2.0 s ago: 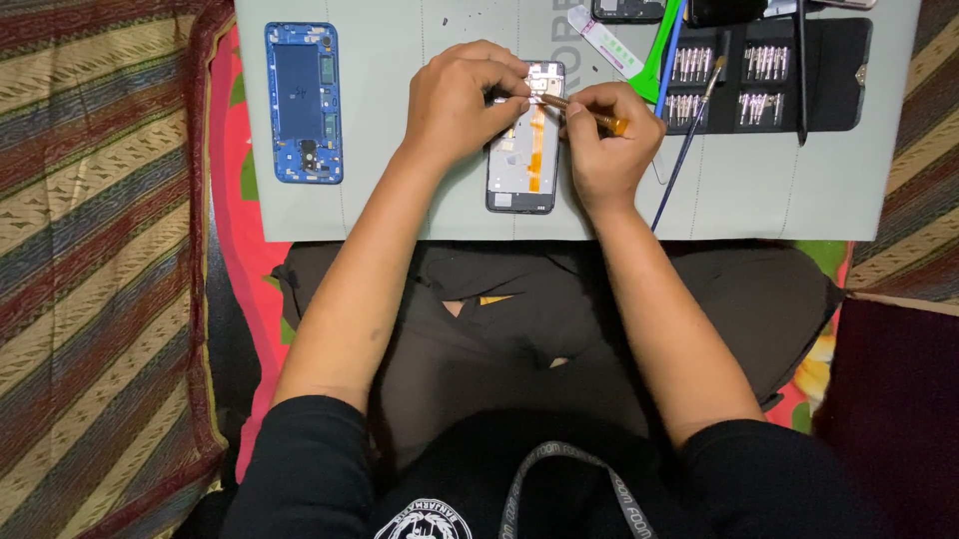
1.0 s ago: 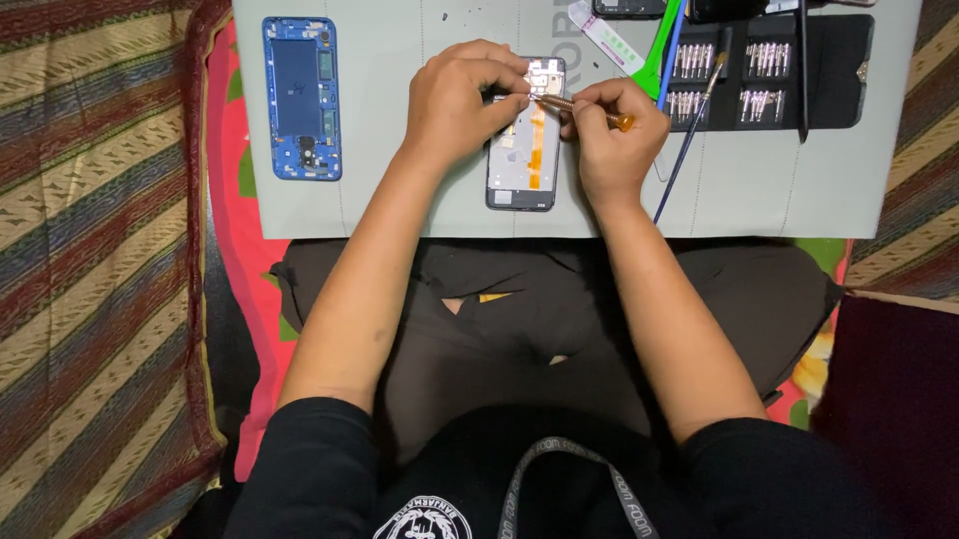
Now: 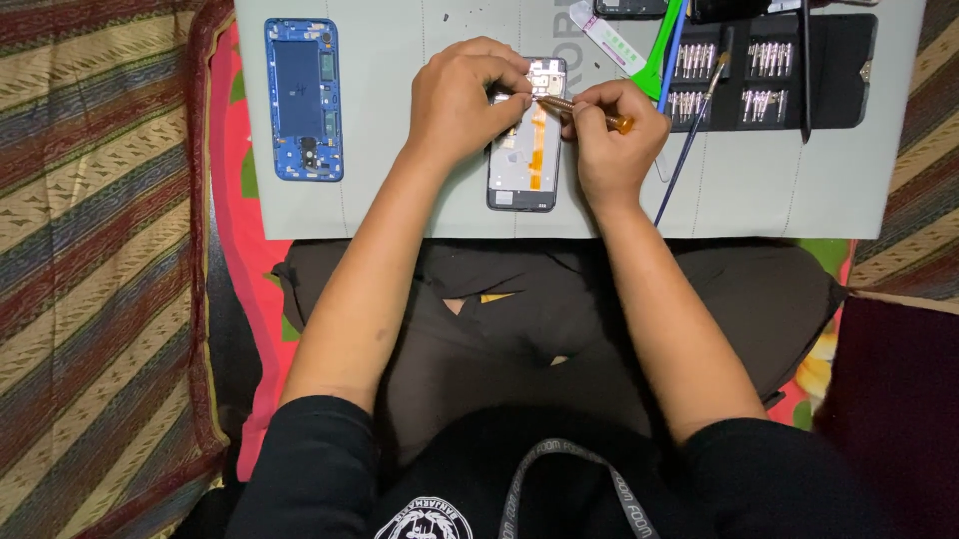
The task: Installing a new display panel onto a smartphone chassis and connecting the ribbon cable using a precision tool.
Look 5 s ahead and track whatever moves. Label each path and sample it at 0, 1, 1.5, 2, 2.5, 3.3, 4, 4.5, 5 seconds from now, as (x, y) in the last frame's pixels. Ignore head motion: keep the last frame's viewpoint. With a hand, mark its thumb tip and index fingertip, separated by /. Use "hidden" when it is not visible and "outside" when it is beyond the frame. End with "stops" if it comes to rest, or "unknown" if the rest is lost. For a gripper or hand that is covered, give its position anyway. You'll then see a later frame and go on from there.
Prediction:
precision screwdriver with orange cap: (586, 112) (584, 115) (580, 115) (581, 115) (586, 118) (575, 127) stops
right hand: (587, 105)/(579, 107) (581, 111)/(576, 110) (579, 113)/(575, 110) (578, 111)/(574, 108) (584, 120)/(586, 112) (579, 133)/(578, 125) stops

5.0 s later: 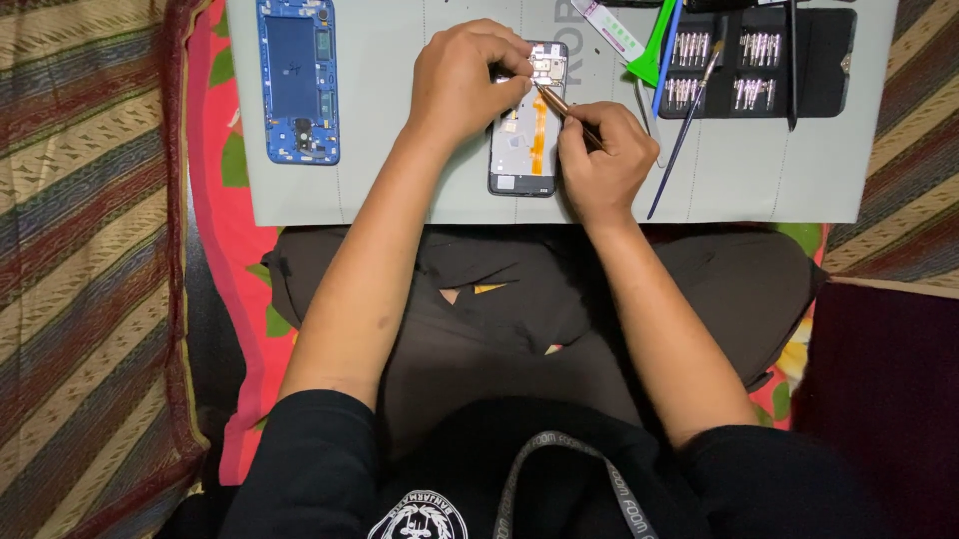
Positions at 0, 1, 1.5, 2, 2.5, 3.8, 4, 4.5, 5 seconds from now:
precision screwdriver with orange cap: (575, 120) (585, 109) (594, 100) (574, 50) (574, 51) (576, 53) (574, 55) (572, 56) (552, 58)
left hand: (519, 82)/(520, 79) (514, 82)/(522, 69) (513, 79)/(520, 66) (518, 84)/(517, 69) (517, 85)/(517, 74) (511, 89)/(520, 85) (510, 89)/(522, 84) (510, 89)/(519, 83) (550, 83)/(542, 43)
right hand: (575, 123)/(572, 115) (586, 115)/(582, 101) (572, 119)/(593, 73) (563, 51)/(563, 44) (554, 53)/(558, 51) (558, 54)/(560, 55) (556, 55)/(559, 53) (556, 56)/(557, 54) (532, 66)/(551, 72)

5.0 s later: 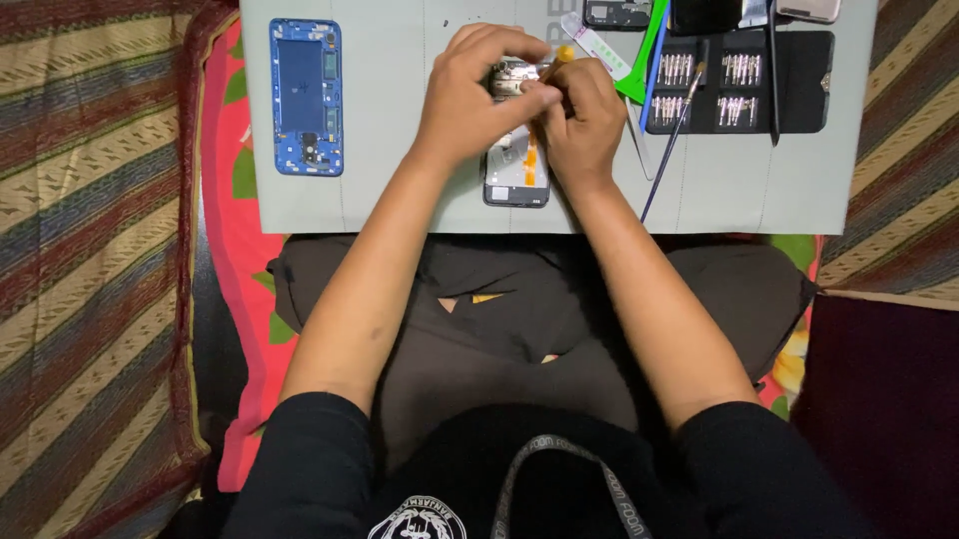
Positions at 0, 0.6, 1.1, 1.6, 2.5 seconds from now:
left hand: (549, 96)/(541, 59) (527, 68)/(543, 36) (546, 79)/(556, 8) (538, 73)/(548, 28) (531, 70)/(543, 7)
right hand: (533, 81)/(550, 86) (534, 88)/(533, 77) (540, 94)/(536, 84) (535, 85)/(538, 76) (531, 91)/(543, 92)

